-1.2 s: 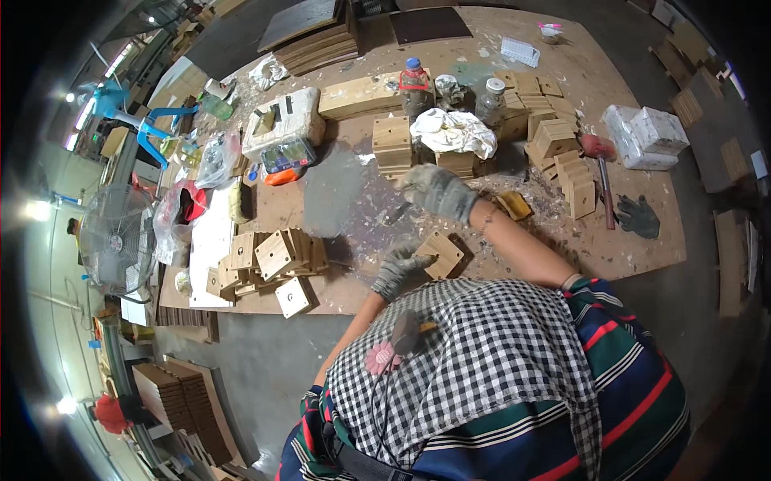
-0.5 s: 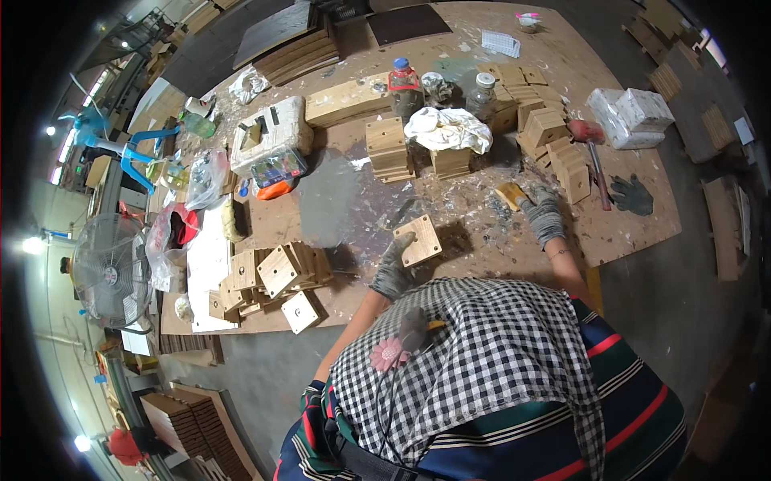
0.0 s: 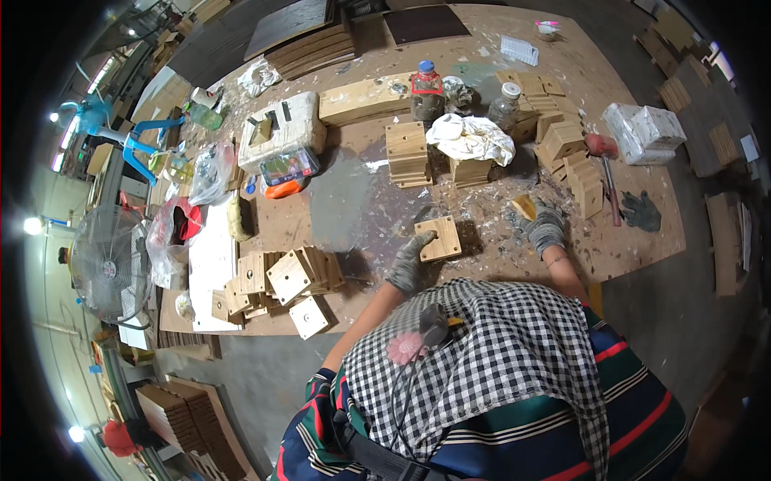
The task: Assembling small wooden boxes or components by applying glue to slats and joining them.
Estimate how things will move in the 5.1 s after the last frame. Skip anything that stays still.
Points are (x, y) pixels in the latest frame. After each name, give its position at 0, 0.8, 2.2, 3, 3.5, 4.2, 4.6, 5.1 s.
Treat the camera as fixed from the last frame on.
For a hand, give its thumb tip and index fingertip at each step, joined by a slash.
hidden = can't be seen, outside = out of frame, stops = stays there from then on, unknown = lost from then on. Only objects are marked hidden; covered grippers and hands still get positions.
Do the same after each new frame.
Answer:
square wooden block with drilled holes: (437, 238) (441, 228) (429, 202) (428, 207) (438, 223) (437, 213) (438, 217) (427, 194)
yellow sanding pad: (524, 208) (514, 192) (428, 209) (430, 205) (481, 181) (477, 201) (467, 186) (473, 191)
left hand: (431, 233)/(442, 224) (426, 221)/(444, 213) (444, 225)/(441, 195) (444, 229)/(440, 210) (434, 229)/(447, 212) (423, 221)/(438, 205) (429, 224)/(441, 205) (406, 190)/(403, 174)
right hand: (519, 219)/(533, 200) (518, 204)/(516, 187) (426, 227)/(422, 200) (429, 227)/(426, 204) (476, 199)/(475, 176) (472, 230)/(465, 209) (470, 206)/(466, 183) (461, 221)/(464, 195)

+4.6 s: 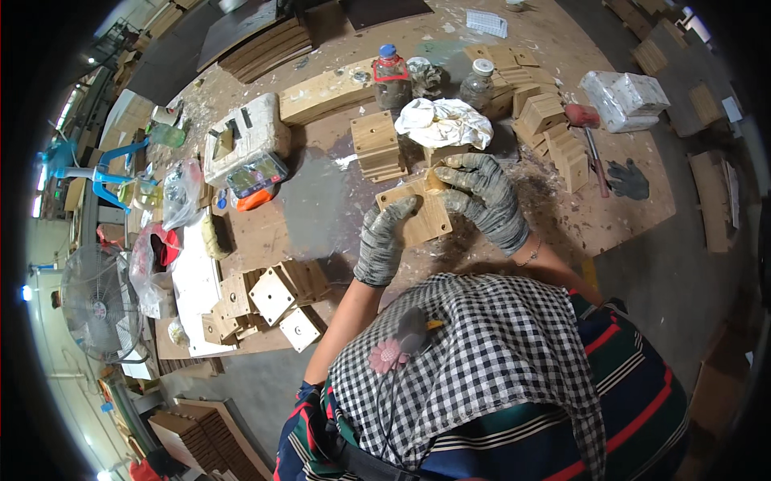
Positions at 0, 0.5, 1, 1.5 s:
square wooden block with drilled holes: (416, 213) (401, 189) stops
left hand: (407, 221)/(417, 199) (378, 189)/(373, 170) (382, 189)/(391, 175) (389, 195)/(392, 180)
right hand: (448, 200)/(441, 176) (441, 217)/(440, 190) (450, 199)/(451, 176) (453, 201)/(453, 179)

